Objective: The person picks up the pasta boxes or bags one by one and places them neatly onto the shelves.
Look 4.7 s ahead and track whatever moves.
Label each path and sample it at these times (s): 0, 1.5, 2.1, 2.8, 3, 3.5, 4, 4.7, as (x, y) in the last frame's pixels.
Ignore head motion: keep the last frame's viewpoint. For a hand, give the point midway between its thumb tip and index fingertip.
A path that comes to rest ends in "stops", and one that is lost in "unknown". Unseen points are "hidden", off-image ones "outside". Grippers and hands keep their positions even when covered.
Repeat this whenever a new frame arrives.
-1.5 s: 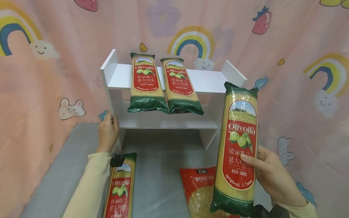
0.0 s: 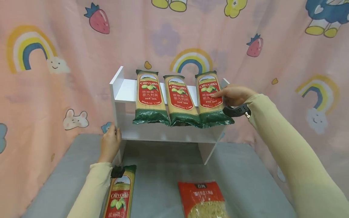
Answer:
right hand: (215, 97) (231, 107) (240, 126) (194, 178) (182, 188) (155, 213) outside outside

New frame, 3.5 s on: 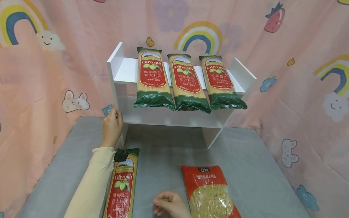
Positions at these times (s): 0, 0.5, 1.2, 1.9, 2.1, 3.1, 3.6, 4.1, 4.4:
right hand: (158, 198) (146, 207) (139, 207) (134, 206) (132, 205) (128, 199) (127, 199) (129, 200) (132, 201)

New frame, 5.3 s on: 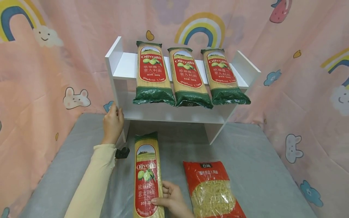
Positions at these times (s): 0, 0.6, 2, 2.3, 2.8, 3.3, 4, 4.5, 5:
green and red spaghetti pack: (147, 182) (164, 171) (161, 137) (159, 125) (156, 114) stops
right hand: (157, 189) (174, 181) (170, 144) (168, 131) (165, 118) (164, 115) (164, 118) (172, 125) (190, 145)

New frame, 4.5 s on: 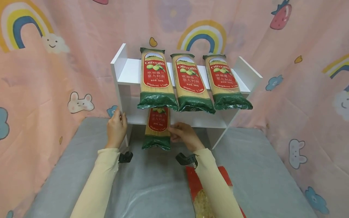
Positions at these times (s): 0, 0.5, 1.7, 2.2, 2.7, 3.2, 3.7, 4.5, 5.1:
red bag of spiral pasta: (202, 197) (202, 197) (202, 197) (202, 197) (217, 190) (217, 190) (217, 191) (217, 196) (218, 194)
right hand: (174, 129) (193, 149) (241, 188) (238, 192) (232, 195) (229, 195) (226, 191) stops

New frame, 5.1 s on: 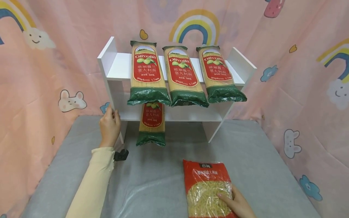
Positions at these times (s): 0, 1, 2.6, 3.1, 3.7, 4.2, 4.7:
red bag of spiral pasta: (209, 193) (207, 191) (208, 147) (197, 122) (192, 117) (189, 113) (187, 114)
right hand: (224, 185) (220, 184) (222, 140) (210, 111) unknown

